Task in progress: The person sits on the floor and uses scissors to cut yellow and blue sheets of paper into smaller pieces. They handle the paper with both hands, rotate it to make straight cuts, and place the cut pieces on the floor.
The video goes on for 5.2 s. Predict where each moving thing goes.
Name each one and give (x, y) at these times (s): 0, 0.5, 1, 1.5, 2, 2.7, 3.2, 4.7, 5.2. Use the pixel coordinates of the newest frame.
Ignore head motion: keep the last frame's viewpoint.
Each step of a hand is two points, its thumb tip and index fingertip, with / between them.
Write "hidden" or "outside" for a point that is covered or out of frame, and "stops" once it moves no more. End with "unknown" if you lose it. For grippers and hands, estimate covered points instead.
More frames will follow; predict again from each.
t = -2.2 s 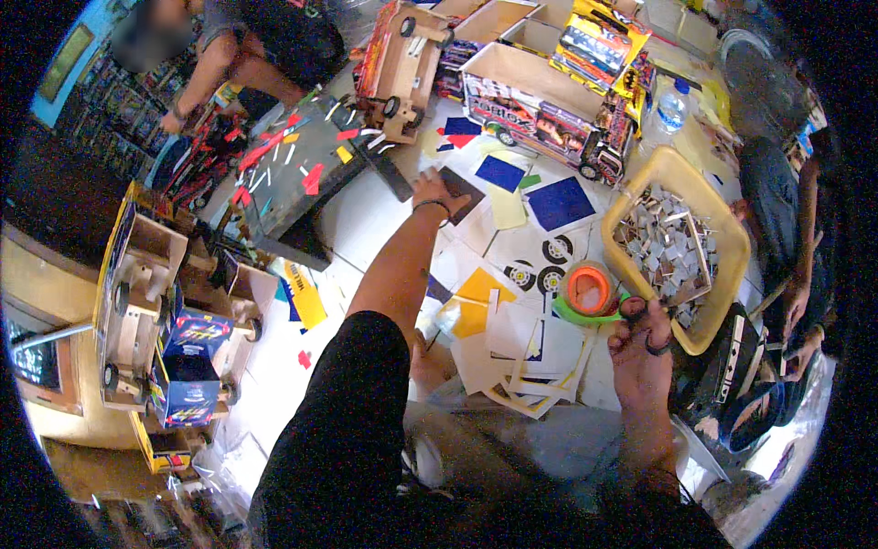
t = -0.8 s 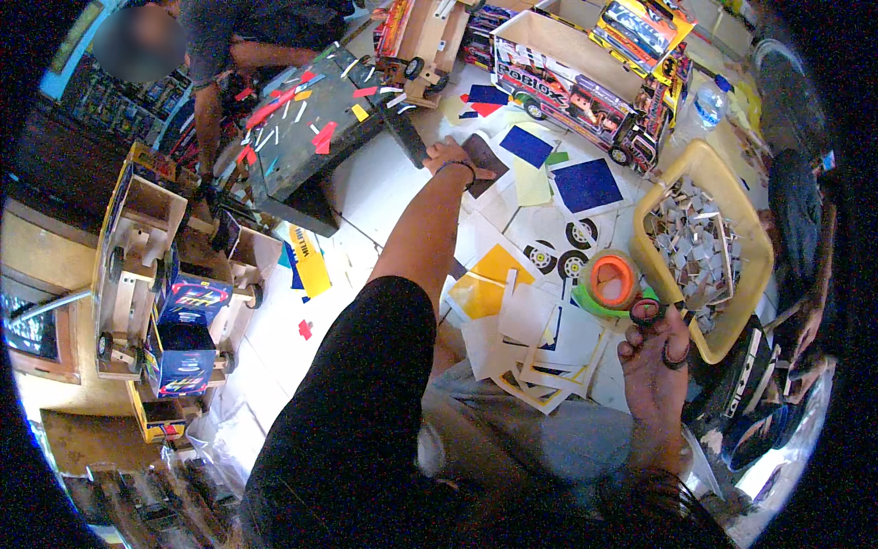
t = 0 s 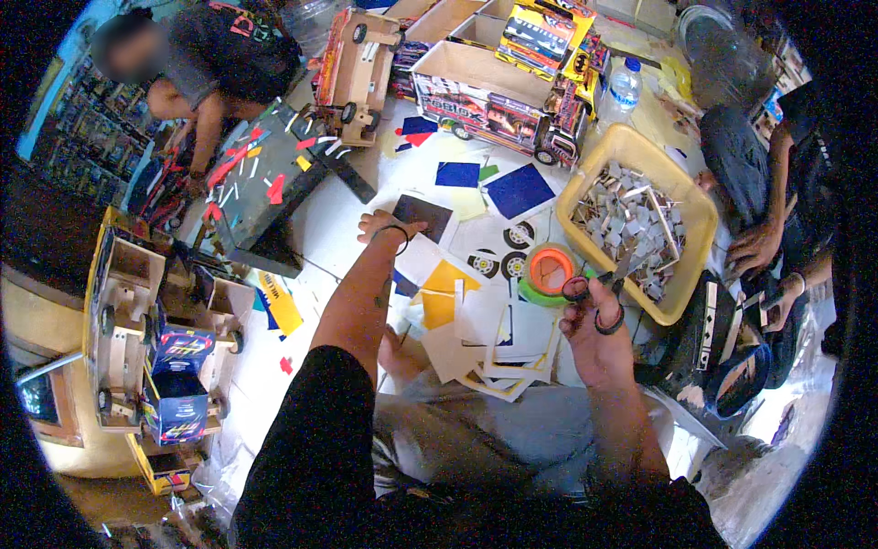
black-handled scissors: (601, 285) (609, 283) (607, 273) (516, 320) (484, 426) (494, 468) (474, 455) (456, 446) (466, 453)
white sheet with dark brown rectangle: (421, 218) (386, 207) (274, 358) (306, 348) (312, 347) (310, 341) (305, 331) (362, 303) (373, 336)
left hand: (422, 226)/(375, 215) (384, 218)/(371, 205) (267, 369)/(276, 360) (298, 362)/(297, 352) (302, 360)/(302, 351) (301, 354)/(296, 343) (290, 345)/(292, 331) (336, 306)/(325, 292) (353, 351)/(347, 341)
right hand: (599, 281)/(580, 286) (601, 279)/(582, 285) (587, 271)/(585, 271) (513, 337)/(541, 292) (473, 436)/(501, 420) (471, 482)/(502, 463) (460, 476)/(485, 450) (450, 472)/(472, 447) (453, 482)/(475, 450)

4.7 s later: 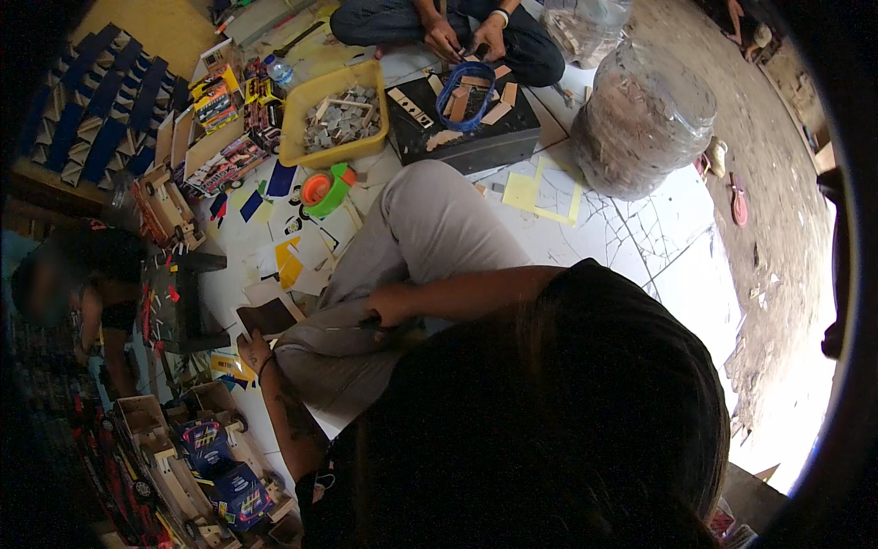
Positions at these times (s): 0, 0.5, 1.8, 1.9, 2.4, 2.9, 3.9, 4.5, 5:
black-handled scissors: (365, 323) (370, 318) (386, 312) (388, 308) (393, 308) (396, 302) (384, 317) (382, 322) (369, 305)
white sheet with dark brown rectangle: (268, 316) (260, 305) (291, 320) (296, 320) (282, 361) (297, 373) (208, 526) (208, 412) (264, 362)
left hand: (254, 329)/(246, 330) (258, 322)/(253, 322) (269, 334)/(258, 333) (273, 332)/(264, 334) (280, 390)/(285, 393) (271, 378)/(254, 374) (213, 480)/(205, 476) (255, 395)/(240, 379) (290, 373)/(286, 352)
right hand: (380, 341)/(380, 316) (382, 342)/(380, 314) (392, 332)/(397, 302) (395, 328)/(398, 297) (394, 327)/(397, 298) (398, 320)/(402, 294) (392, 337)/(391, 308) (392, 341)/(395, 311) (395, 306)/(361, 276)

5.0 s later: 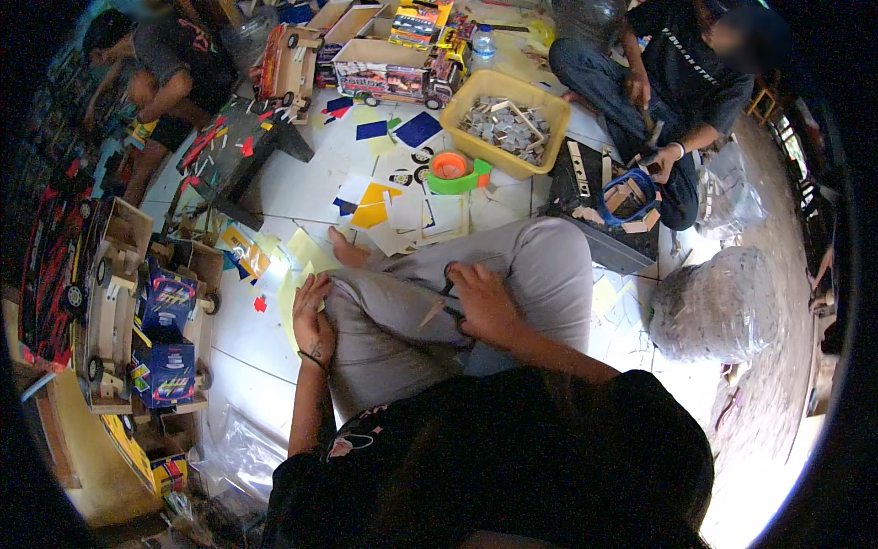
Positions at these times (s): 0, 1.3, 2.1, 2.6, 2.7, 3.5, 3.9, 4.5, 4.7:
white sheet with dark brown rectangle: (302, 279) (251, 189) (258, 193) stops
yellow rectangle sheet: (372, 205) (372, 205) (385, 209) (340, 161) (334, 148) (298, 170) stops
blue and white BISMILLAH sheet: hidden hidden (315, 197) (315, 197) (315, 197) (369, 217) (373, 206) (372, 214) (364, 205)
small blue paper square: hidden hidden (287, 188) (287, 188) (287, 188) (287, 188) (287, 188) (340, 202) (372, 215)
left hand: (320, 308)/(332, 286) (255, 220)/(254, 222) (243, 223)/(242, 209) stops
right hand: (462, 319)/(455, 273) (380, 234)/(372, 212) (376, 200)/(365, 195) (371, 128)/(371, 124) (384, 113)/(383, 107) (375, 222)/(377, 199) (384, 183)/(377, 159) (364, 214)/(349, 200) (362, 207)/(333, 191)

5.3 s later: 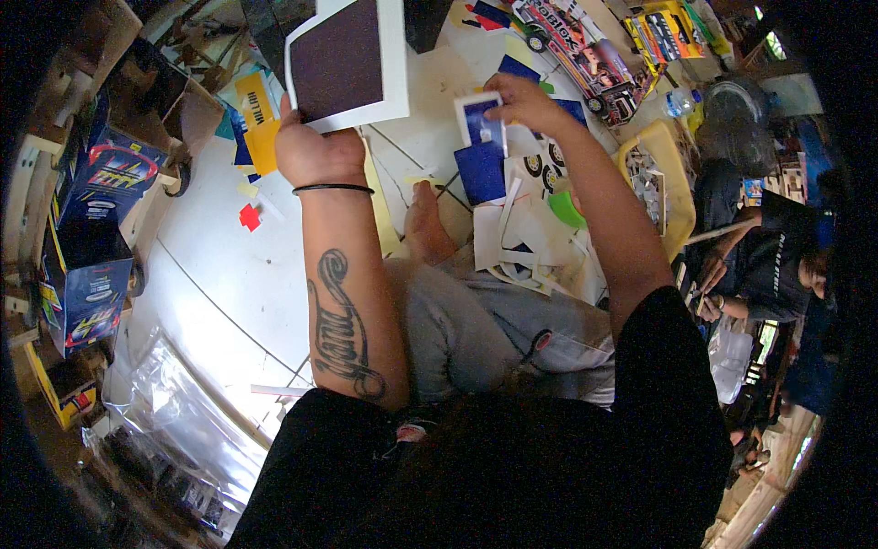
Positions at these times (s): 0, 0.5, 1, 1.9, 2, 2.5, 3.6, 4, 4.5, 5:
black-handled scissors: (528, 357) (528, 357) (528, 357) (528, 357) (528, 357) (528, 357) (528, 357) (517, 353) (523, 351) (618, 421)
white sheet with dark brown rectangle: (338, 63) (321, 63) (338, 63) (331, 65) (331, 65) (415, 103) (499, 203) (536, 255) stops
blue and white BISMILLAH sheet: (484, 130) (451, 127) (446, 129) (574, 87) (583, 83) (644, 134) (627, 286) (253, 249) (191, 320) (232, 339)
left hand: (286, 101)/(290, 75) (275, 104)/(279, 80) (287, 100)/(297, 75) (283, 104)/(292, 79) (283, 105)/(293, 80) (376, 105)/(359, 81) (526, 294)/(505, 255) (223, 367)/(221, 338) (191, 429)/(171, 385) (217, 446)/(196, 400)
right hand: (489, 116)/(486, 96) (469, 129)/(477, 94) (448, 159)/(468, 115) (600, 66)/(603, 61) (618, 68)/(619, 63) (697, 152)/(693, 148) (695, 294)/(692, 269) (520, 368)/(530, 335) (526, 359)/(539, 334) (611, 424)/(625, 415)

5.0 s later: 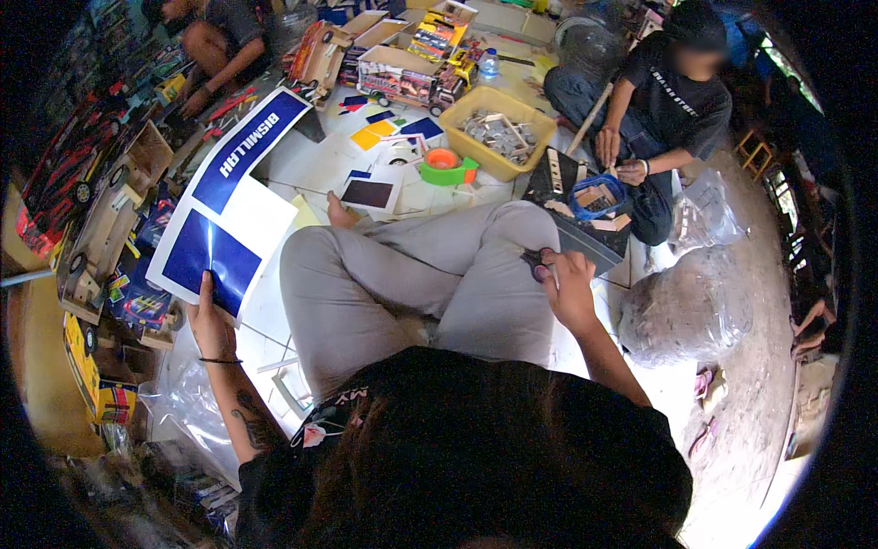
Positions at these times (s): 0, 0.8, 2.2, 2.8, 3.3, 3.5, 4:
black-handled scissors: (540, 265) (515, 252) (448, 161) (417, 173) stops
blue and white BISMILLAH sheet: (224, 209) (320, 99) (360, 111) (366, 118) (380, 123) stops
left hand: (206, 278)/(203, 267) (304, 210)/(326, 183) (348, 138)/(339, 157) (353, 135)/(350, 143) (364, 142)/(362, 151) stops
right hand: (540, 274)/(549, 260) (519, 279)/(504, 236) (442, 157)/(447, 160) (410, 195)/(431, 197) stops

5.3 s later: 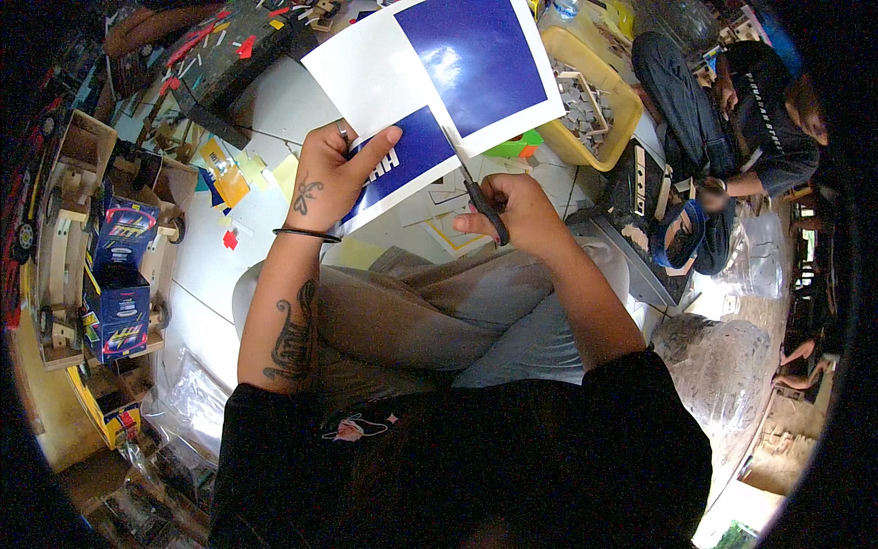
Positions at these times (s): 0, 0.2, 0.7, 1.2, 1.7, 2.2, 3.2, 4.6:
black-handled scissors: (473, 188) (474, 188) (475, 186) (476, 184) (481, 187) (482, 184) (486, 185) (569, 144)
blue and white BISMILLAH sheet: (427, 99) (431, 102) (434, 104) (440, 109) (447, 114) (451, 118) (457, 126) (471, 157)
left hand: (396, 134)/(385, 155) (401, 136)/(395, 150) (405, 140)/(395, 154) (409, 145)/(398, 157) (413, 151)/(407, 153) (423, 153)/(414, 161) (432, 162)/(423, 167) (413, 135)/(381, 114)
right hand: (455, 228)/(480, 213) (455, 228)/(478, 212) (457, 226)/(480, 212) (452, 223)/(483, 214) (453, 221)/(477, 209) (453, 220)/(463, 188) (457, 212)/(464, 160) (523, 152)/(542, 123)

